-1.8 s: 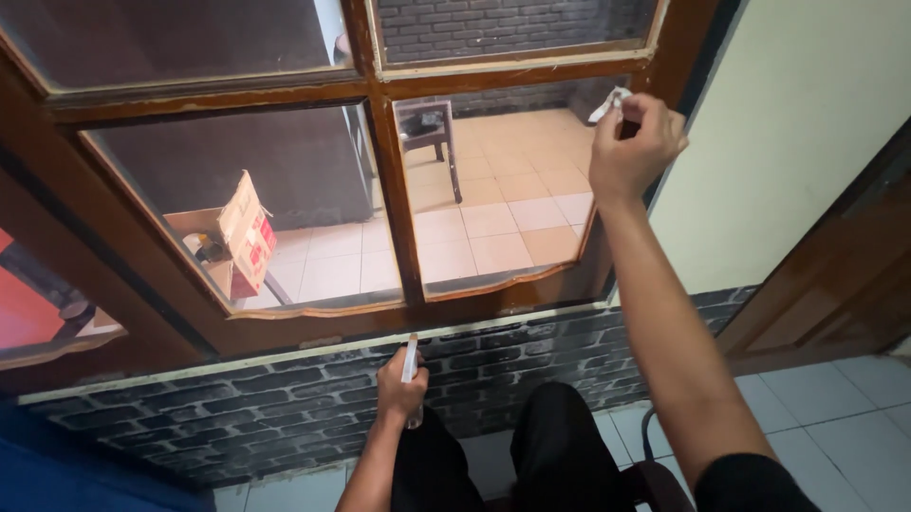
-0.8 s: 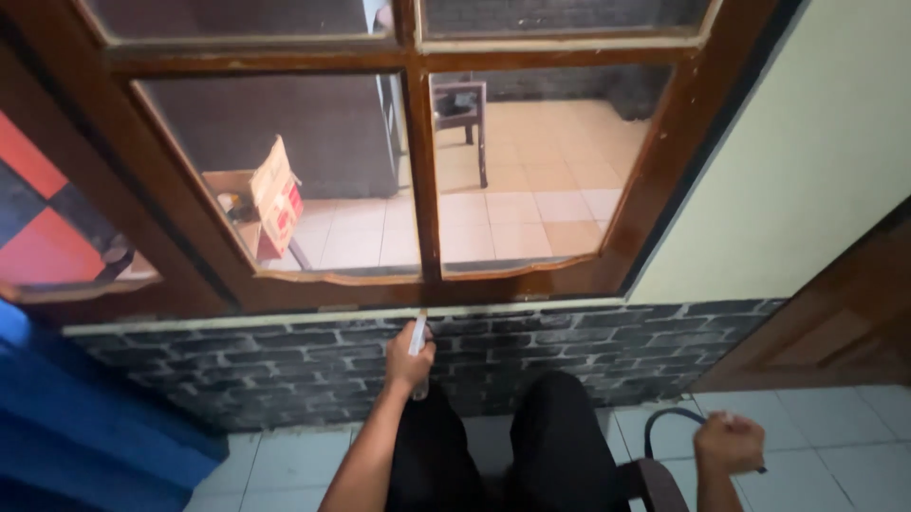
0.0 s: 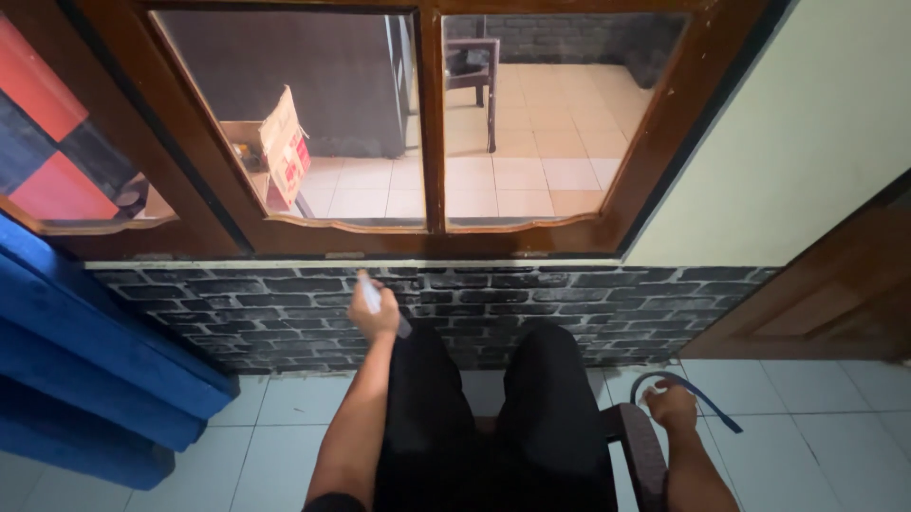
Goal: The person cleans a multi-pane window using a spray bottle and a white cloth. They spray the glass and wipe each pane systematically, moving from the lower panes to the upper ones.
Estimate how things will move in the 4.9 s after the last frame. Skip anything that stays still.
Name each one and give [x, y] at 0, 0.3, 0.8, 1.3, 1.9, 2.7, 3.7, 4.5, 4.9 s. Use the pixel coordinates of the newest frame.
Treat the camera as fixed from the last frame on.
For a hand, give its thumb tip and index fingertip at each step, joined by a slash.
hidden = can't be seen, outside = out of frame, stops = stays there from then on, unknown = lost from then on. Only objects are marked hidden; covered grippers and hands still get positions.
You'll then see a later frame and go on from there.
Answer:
small clear spray bottle: [376, 300] [349, 307] [398, 300] [428, 295] stops
crumpled white cloth: [655, 390] [630, 368] [667, 343] [473, 108] [635, 73] [518, 75] [541, 84] [450, 89] [632, 81]
left hand: [382, 290]/[380, 285] [358, 308]/[345, 292] [406, 292]/[409, 287] [430, 293]/[432, 284] stops
right hand: [649, 388]/[657, 387] [620, 369]/[629, 367] [670, 343]/[681, 343] [481, 108]/[483, 111] [648, 77]/[646, 67] [531, 80]/[530, 72] [558, 91]/[557, 82] [460, 93]/[454, 92] [636, 90]/[636, 85]

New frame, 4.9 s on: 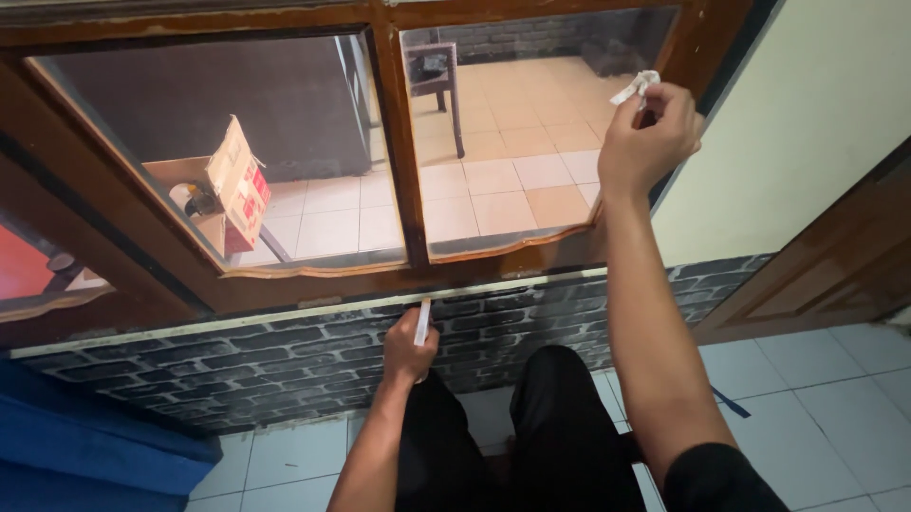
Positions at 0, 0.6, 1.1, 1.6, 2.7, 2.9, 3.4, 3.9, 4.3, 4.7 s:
crumpled white cloth: [638, 87] [445, 110] [566, 90] [563, 97] [614, 89] [439, 106] [625, 94] [507, 105] [594, 89] [517, 109]
right hand: [643, 96]/[644, 91] [459, 114]/[450, 116] [573, 93]/[568, 93] [573, 112]/[568, 102] [621, 96]/[623, 79] [446, 105]/[444, 105] [633, 103]/[635, 86] [514, 106]/[513, 96] [592, 102]/[598, 88] [526, 115]/[524, 102]

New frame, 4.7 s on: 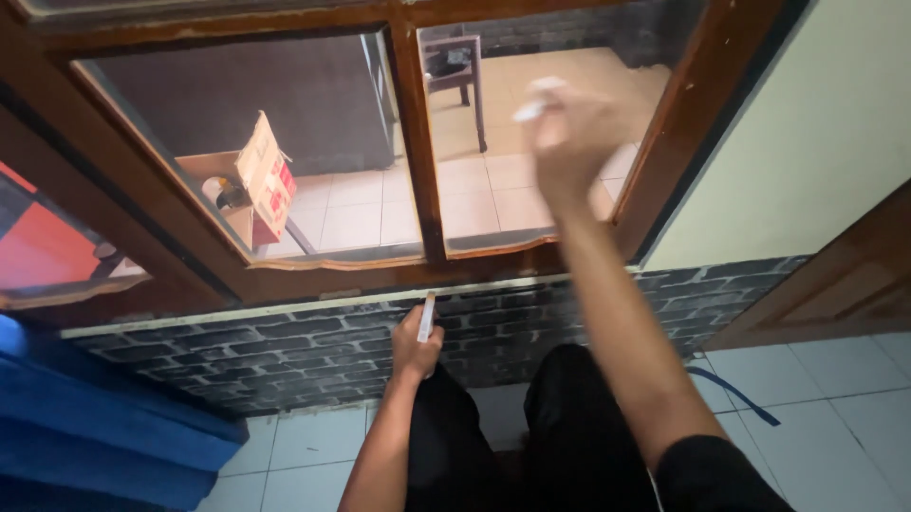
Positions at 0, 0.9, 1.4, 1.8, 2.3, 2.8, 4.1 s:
crumpled white cloth: [538, 98] [657, 88] [475, 115] [653, 92] [561, 69] [437, 89] [635, 107]
right hand: [547, 105]/[545, 91] [667, 98]/[673, 80] [485, 115]/[483, 117] [645, 94]/[654, 85] [558, 75]/[562, 67] [442, 112]/[430, 100] [628, 118]/[636, 106]

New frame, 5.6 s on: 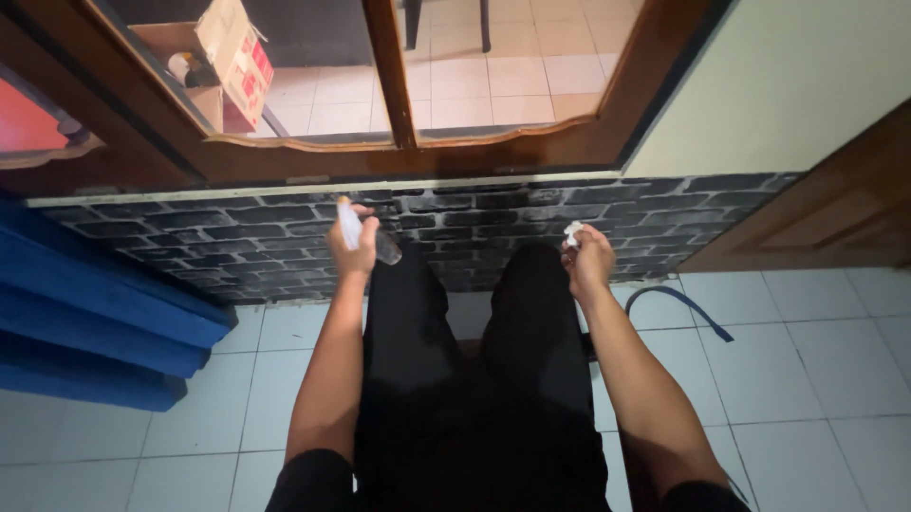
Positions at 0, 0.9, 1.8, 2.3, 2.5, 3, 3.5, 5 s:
small clear spray bottle: [359, 230] [538, 106] [390, 217] [381, 214] [391, 216] stops
crumpled white cloth: [572, 233] [572, 227] [574, 153] [615, 2] outside [402, 14] [599, 14] [506, 33]
left hand: [373, 220]/[368, 211] [554, 99]/[541, 112] [405, 210]/[405, 209] [396, 208]/[394, 204] [406, 210]/[405, 206] stops
right hand: [574, 232]/[580, 224] [573, 230]/[579, 216] [581, 158]/[586, 141] [623, 4]/outside outside [410, 17]/[406, 9] [605, 19]/[608, 12] [522, 43]/[513, 55]

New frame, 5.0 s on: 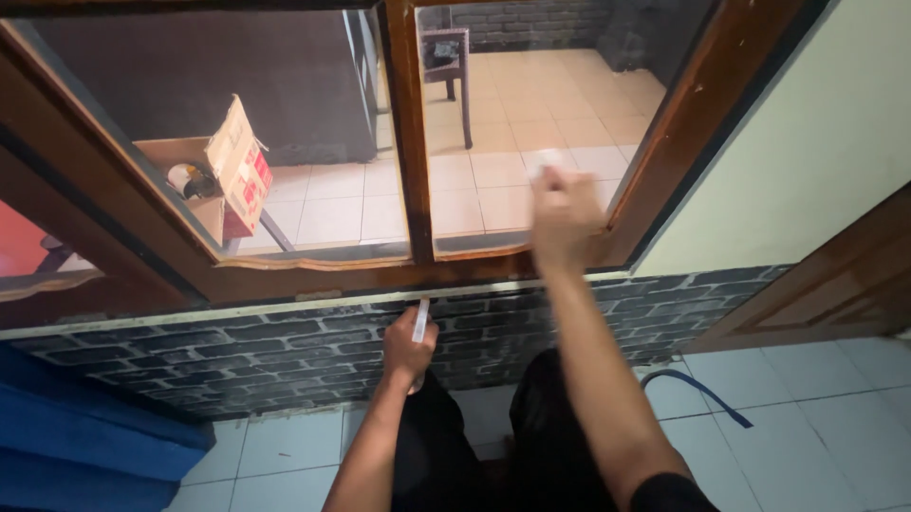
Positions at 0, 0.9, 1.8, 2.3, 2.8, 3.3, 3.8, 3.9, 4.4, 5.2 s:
crumpled white cloth: [545, 164] [588, 132] [613, 147] [442, 175] [583, 150] [590, 156] [450, 163] [504, 155] [500, 138] [478, 131]
right hand: [561, 172]/[554, 183] [586, 140]/[583, 140] [616, 161]/[614, 158] [443, 182]/[442, 185] [580, 163]/[590, 164] [594, 169]/[590, 170] [455, 172]/[462, 167] [514, 172]/[514, 171] [511, 160]/[509, 175] [484, 144]/[483, 146]

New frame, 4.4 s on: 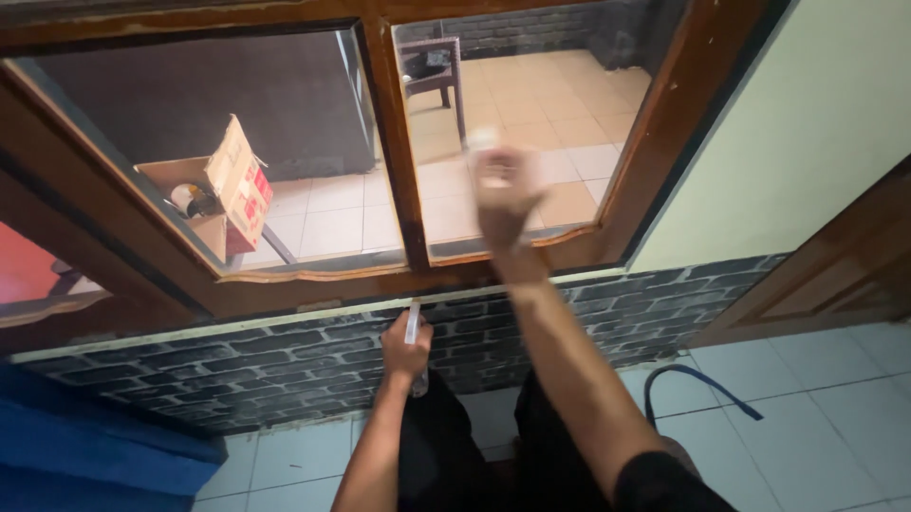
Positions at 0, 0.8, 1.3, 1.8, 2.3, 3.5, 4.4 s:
small clear spray bottle: [413, 331] [420, 334] [414, 335] [407, 345] [441, 371] [445, 380] [449, 378]
crumpled white cloth: [481, 141] [460, 135] [632, 130] [480, 162] [441, 165] [611, 152] [507, 164]
left hand: [428, 327]/[423, 322] [433, 330]/[429, 325] [431, 330]/[427, 325] [427, 328]/[427, 331] [460, 348]/[459, 355] [464, 360]/[461, 364] [467, 358]/[465, 363]
right hand: [493, 161]/[492, 176] [466, 147]/[465, 149] [633, 137]/[638, 144] [493, 175]/[486, 183] [447, 176]/[438, 181] [610, 159]/[609, 163] [511, 174]/[507, 186]

